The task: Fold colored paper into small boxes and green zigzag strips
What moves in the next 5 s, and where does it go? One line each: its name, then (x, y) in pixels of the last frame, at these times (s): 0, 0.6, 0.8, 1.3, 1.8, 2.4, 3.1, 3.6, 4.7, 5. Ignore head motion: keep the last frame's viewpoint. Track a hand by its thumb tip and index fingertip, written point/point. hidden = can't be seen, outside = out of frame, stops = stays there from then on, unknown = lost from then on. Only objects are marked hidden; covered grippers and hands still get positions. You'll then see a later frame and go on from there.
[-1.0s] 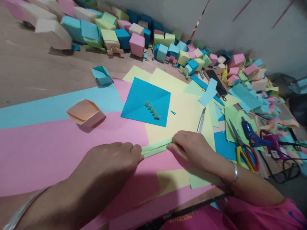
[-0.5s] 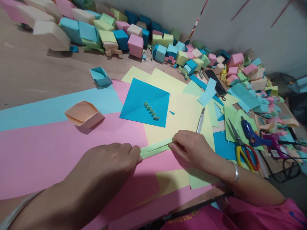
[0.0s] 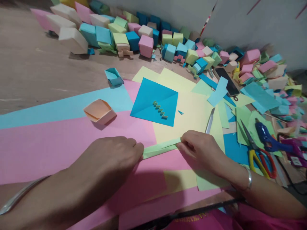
folded light green paper strip: (162, 148) (161, 147) (161, 146) (160, 147) (155, 147) (160, 145) (159, 147) (162, 147) stops
left hand: (126, 157)/(125, 169) (129, 156)/(134, 165) (136, 154)/(136, 162) (139, 150)/(131, 160) (134, 146)/(125, 157) (137, 167)/(143, 168) (121, 172)/(124, 185) (146, 149)/(143, 153) (137, 168)/(140, 178) (141, 159)/(144, 169)
right hand: (182, 143)/(190, 150) (179, 148)/(178, 154) (175, 149)/(178, 153) (176, 146)/(178, 150) (177, 146)/(176, 152) (173, 164)/(164, 153) (182, 162)/(176, 149) (180, 162)/(178, 159) (179, 155)/(175, 154) (175, 156)/(168, 146)

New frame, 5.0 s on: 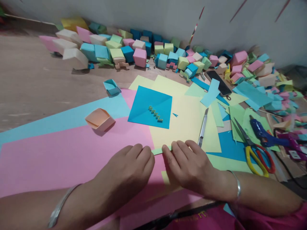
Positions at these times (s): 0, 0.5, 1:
folded light green paper strip: (158, 151) (158, 147) (156, 145)
left hand: (140, 161)/(143, 171) (149, 151)/(147, 157) (136, 148)/(138, 154)
right hand: (172, 157)/(164, 147) (166, 148)/(165, 147) (173, 143)/(175, 148)

